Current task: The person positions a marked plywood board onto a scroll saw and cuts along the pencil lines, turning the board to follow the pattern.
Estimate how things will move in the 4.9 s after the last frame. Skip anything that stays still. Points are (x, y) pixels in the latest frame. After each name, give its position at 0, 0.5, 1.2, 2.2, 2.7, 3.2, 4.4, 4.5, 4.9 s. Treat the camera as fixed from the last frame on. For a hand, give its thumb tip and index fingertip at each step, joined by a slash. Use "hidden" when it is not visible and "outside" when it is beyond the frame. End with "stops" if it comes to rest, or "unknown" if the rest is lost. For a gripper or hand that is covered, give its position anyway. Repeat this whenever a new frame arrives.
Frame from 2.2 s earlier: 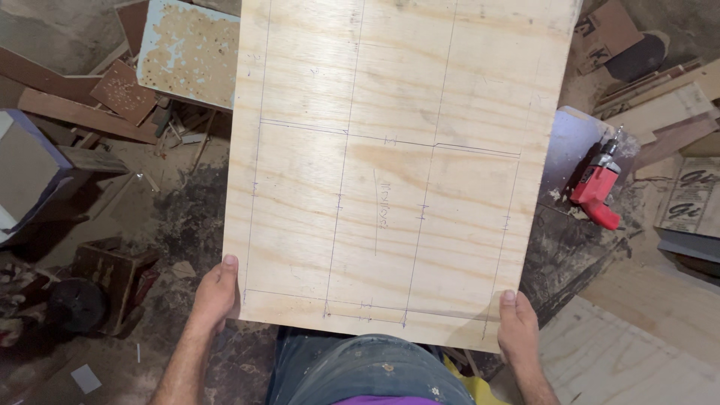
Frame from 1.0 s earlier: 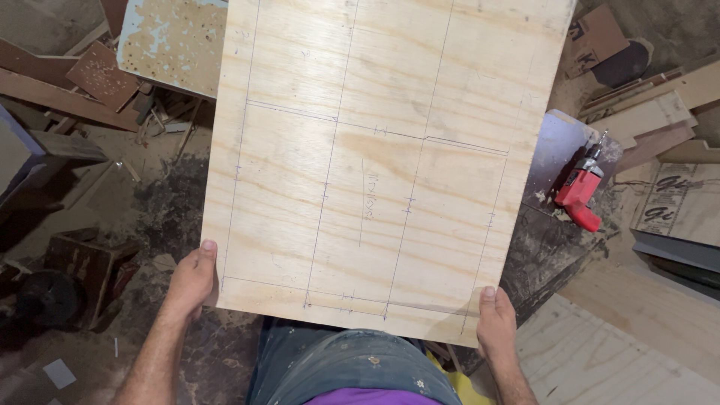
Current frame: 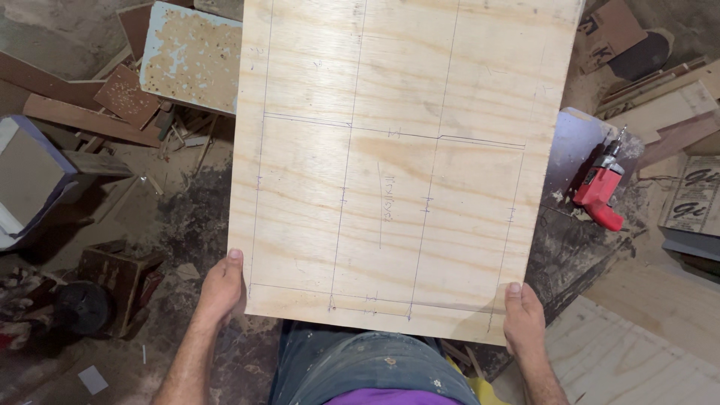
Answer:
marked plywood board: (393, 144) (397, 141) (397, 135) (401, 130) (401, 129) (402, 125) (402, 118) stops
left hand: (233, 251)/(244, 259) (238, 248)/(246, 258) (238, 243)/(244, 254) (241, 241)/(245, 252) (242, 237)/(248, 252) (242, 235)/(247, 249) (240, 226)/(246, 242) stops
right hand: (515, 285)/(500, 283) (518, 284)/(504, 281) (516, 276)/(503, 274) (521, 271)/(507, 269) (522, 270)/(508, 270) (524, 266)/(509, 264) (524, 263)/(509, 260) stops

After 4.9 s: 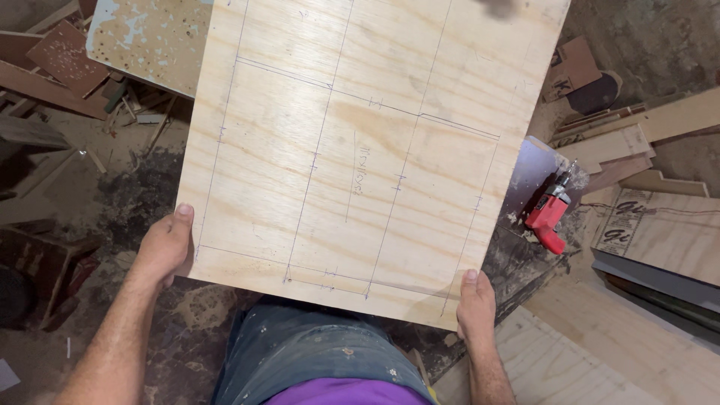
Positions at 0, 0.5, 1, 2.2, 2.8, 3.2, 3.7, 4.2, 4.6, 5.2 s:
marked plywood board: (372, 115) (375, 113) (376, 112) (379, 104) (381, 98) (383, 95) (385, 92) (383, 86) (387, 80) (389, 80)
left hand: (187, 205)/(194, 228) (189, 204)/(194, 223) (189, 203)/(196, 224) (191, 195)/(199, 216) (194, 191)/(202, 216) (195, 187)/(204, 211) (193, 180)/(203, 205) (191, 176)/(199, 201) (189, 169)/(196, 195) (193, 168)/(196, 193)
right hand: (472, 272)/(460, 267) (476, 267)/(464, 265) (476, 266)/(464, 263) (479, 260)/(467, 256) (482, 257)/(470, 254) (484, 254)/(471, 252) (483, 251)/(471, 248) (482, 249)/(468, 246) (483, 246)/(469, 241) (487, 241)/(473, 239)

